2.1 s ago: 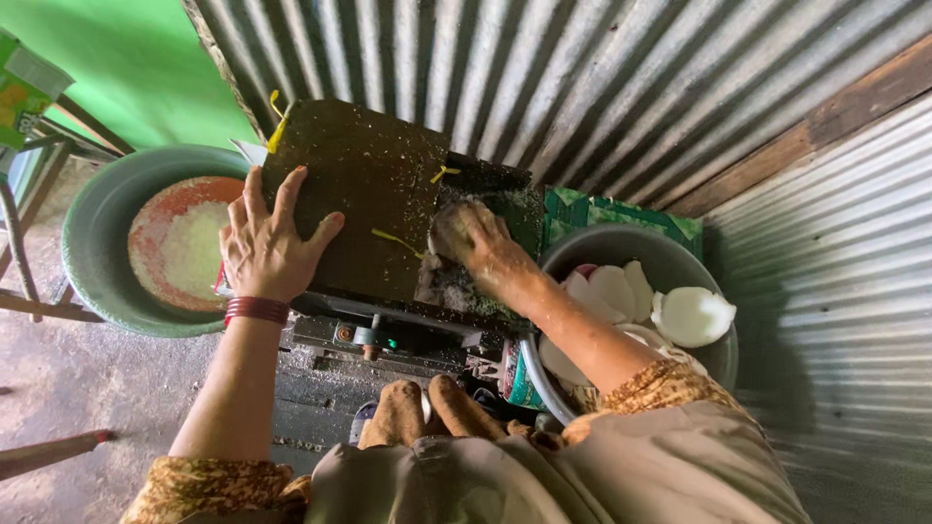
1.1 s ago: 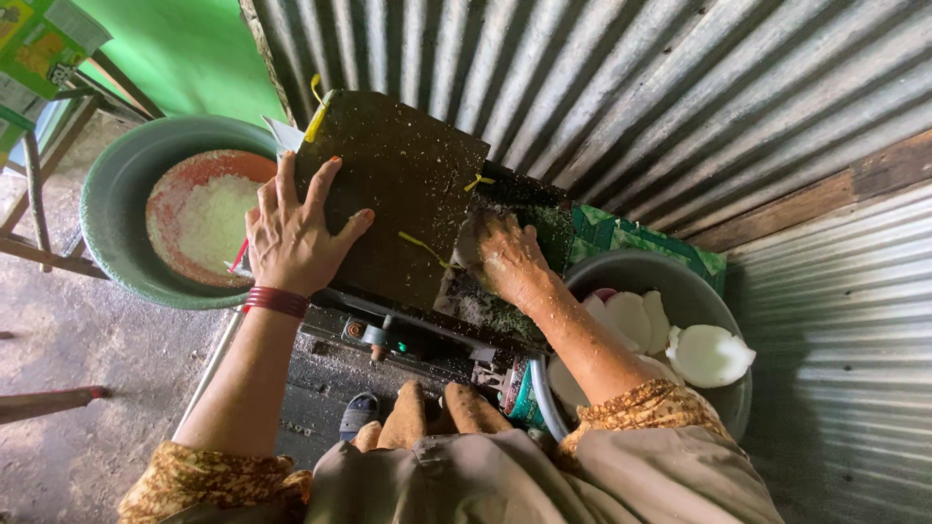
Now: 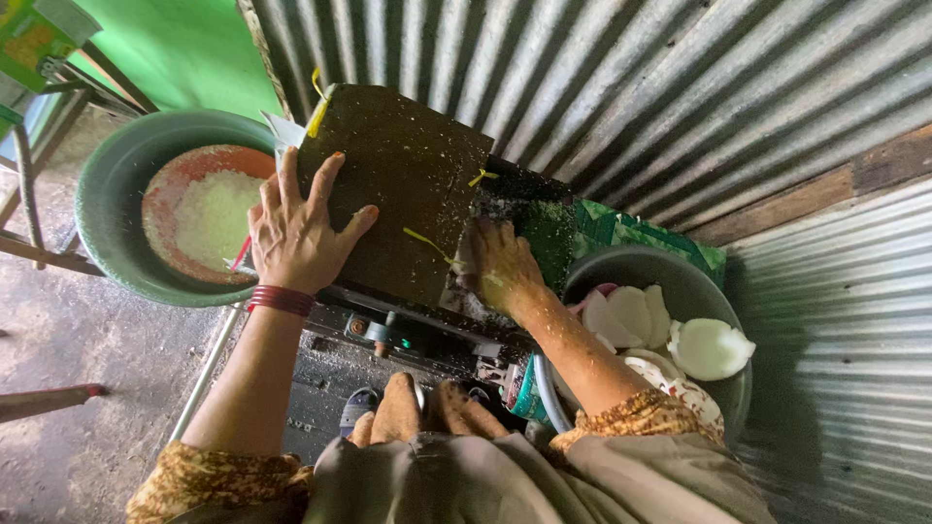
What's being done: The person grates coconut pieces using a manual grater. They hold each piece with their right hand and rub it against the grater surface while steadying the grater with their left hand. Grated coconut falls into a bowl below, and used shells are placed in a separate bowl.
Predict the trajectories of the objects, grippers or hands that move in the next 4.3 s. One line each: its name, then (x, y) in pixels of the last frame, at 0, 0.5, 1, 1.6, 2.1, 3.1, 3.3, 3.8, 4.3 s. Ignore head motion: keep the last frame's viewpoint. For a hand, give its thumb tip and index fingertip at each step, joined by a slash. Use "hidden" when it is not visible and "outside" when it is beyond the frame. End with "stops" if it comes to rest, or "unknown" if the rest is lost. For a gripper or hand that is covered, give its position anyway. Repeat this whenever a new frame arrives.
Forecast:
left hand: (373, 215)/(335, 156) (371, 213)/(335, 152) (372, 215)/(333, 155) (356, 199)/(331, 166) (328, 512)/(453, 522) (330, 185)/(299, 151) (366, 187)/(302, 136) (378, 207)/(303, 140) (377, 207)/(303, 140)
right hand: (460, 275)/(471, 225) (459, 272)/(469, 223) (457, 265)/(468, 223) (481, 278)/(479, 232) (485, 277)/(482, 227) (500, 265)/(491, 246) (498, 271)/(492, 253) (471, 293)/(489, 241) (483, 288)/(485, 261)

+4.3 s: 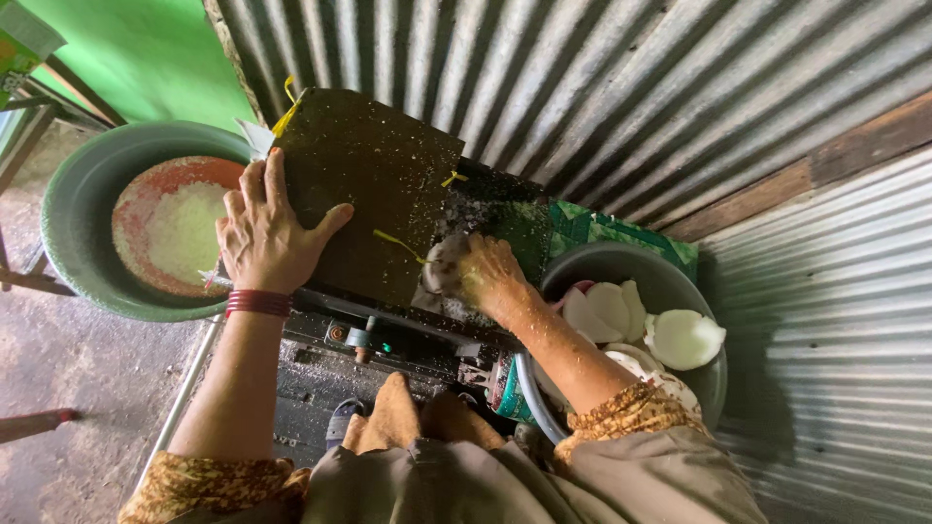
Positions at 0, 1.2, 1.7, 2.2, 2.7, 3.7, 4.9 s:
peeled coconut piece: (454, 262) hidden hidden hidden (589, 341) hidden hidden
white coconut half: hidden hidden hidden hidden (612, 369) (625, 325) (473, 264)
gray-brown rag: (440, 266) (439, 269) (441, 269) (432, 285) (433, 275) stops
right hand: (462, 291)/(464, 265) (449, 287)/(445, 265) (446, 291)/(445, 275) (436, 287)/(435, 283) (584, 338)/(589, 311) (629, 346)/(632, 323) (475, 305)/(468, 229)

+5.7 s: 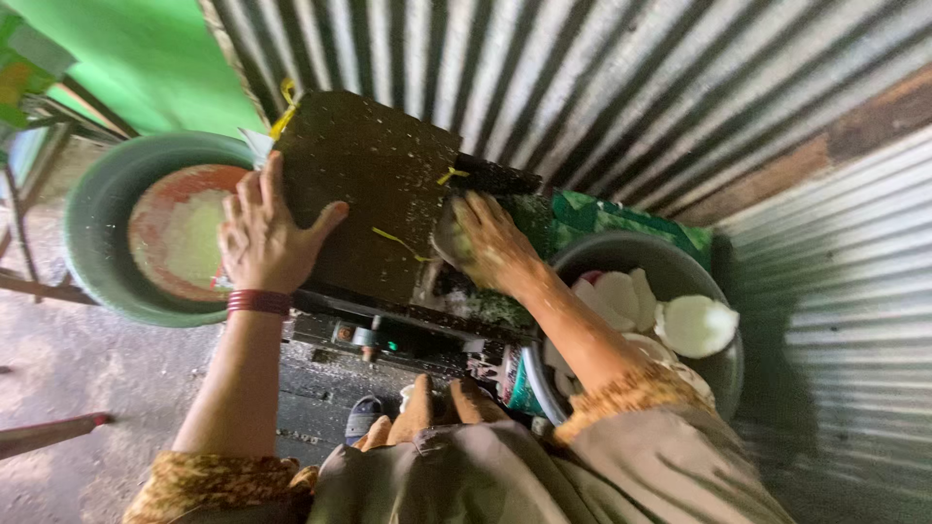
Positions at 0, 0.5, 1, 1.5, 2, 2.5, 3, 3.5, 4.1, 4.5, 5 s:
white coconut half: (460, 233) (461, 235) (459, 243) (464, 234) (466, 252) (463, 251) (464, 254) (461, 251) (507, 241) (479, 237) (479, 235)
gray-brown rag: (431, 274) (438, 260) (435, 264) (442, 251) (443, 263) stops
right hand: (459, 267)/(457, 196) (449, 284)/(455, 195) (449, 289)/(458, 204) (441, 267)/(466, 204) (451, 291)/(458, 227) (436, 272)/(460, 215) (458, 298)/(453, 230) (438, 284)/(450, 216) (496, 272)/(504, 221) (461, 271)/(477, 203) (478, 273)/(493, 219)

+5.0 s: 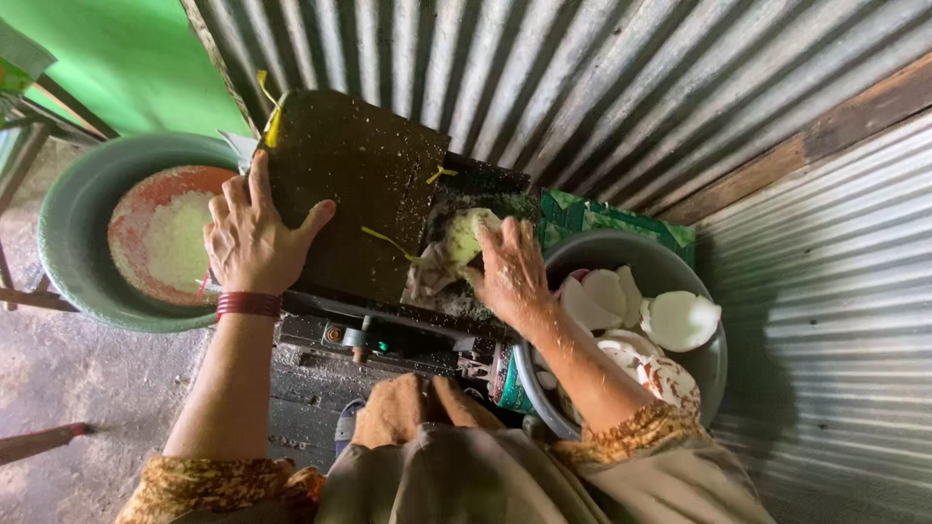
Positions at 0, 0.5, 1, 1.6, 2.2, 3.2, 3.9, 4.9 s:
white coconut half: (470, 236) (465, 247) (466, 257) (464, 257) (462, 245) (457, 254) (460, 273) (454, 270)
right hand: (470, 273)/(484, 220) (466, 275)/(471, 229) (482, 296)/(452, 260) (464, 287)/(474, 245) (475, 268)/(468, 251) (462, 269)/(458, 252) (453, 287)/(471, 248) (444, 284)/(468, 270)

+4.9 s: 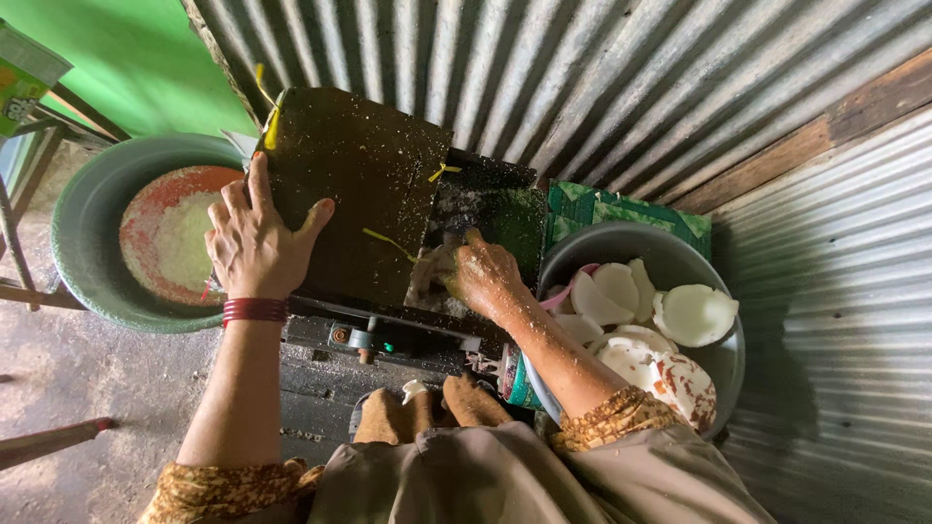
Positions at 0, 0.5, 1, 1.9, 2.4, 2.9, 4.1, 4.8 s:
gray-brown rag: (430, 271) (431, 263) (431, 262) (429, 274) (430, 272) (430, 273) (434, 267) (440, 254)
right hand: (444, 280)/(468, 265) (447, 264)/(472, 247) (431, 272)/(446, 251) (446, 289)/(459, 276) (445, 273)/(456, 259) (443, 285)/(461, 268) (448, 284)/(461, 262) (442, 258)/(468, 241)

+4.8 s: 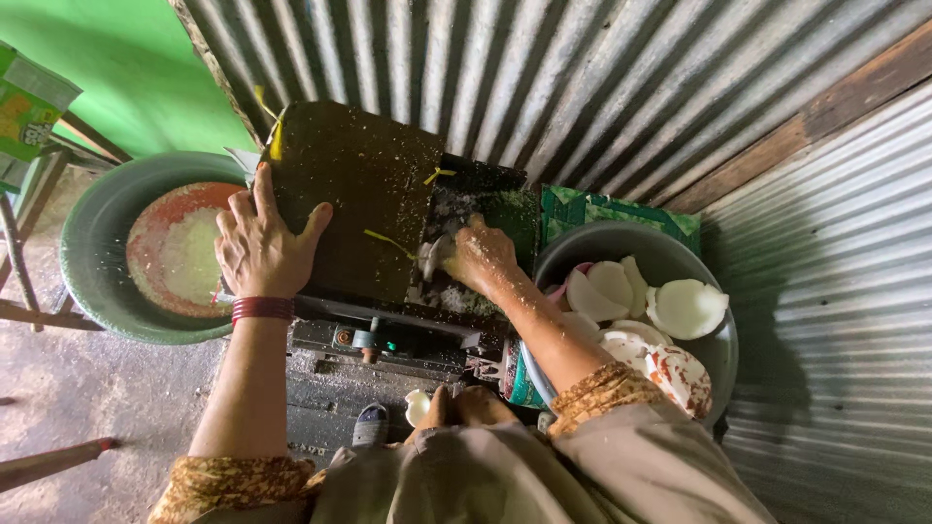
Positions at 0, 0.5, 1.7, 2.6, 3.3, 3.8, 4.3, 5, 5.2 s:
white coconut half: hidden hidden hidden hidden hidden hidden hidden (455, 245) (603, 257)
gray-brown rag: (435, 253) (438, 246) (436, 262) (430, 271) (428, 276) (429, 277) (430, 272) (421, 267) (421, 267)
right hand: (437, 257)/(462, 240) (438, 254)/(461, 240) (449, 281)/(446, 250) (457, 276)/(460, 270) (454, 274)/(446, 243) (447, 274)/(451, 271) (450, 264)/(448, 259) (467, 242)/(467, 231) (577, 254)/(584, 255)

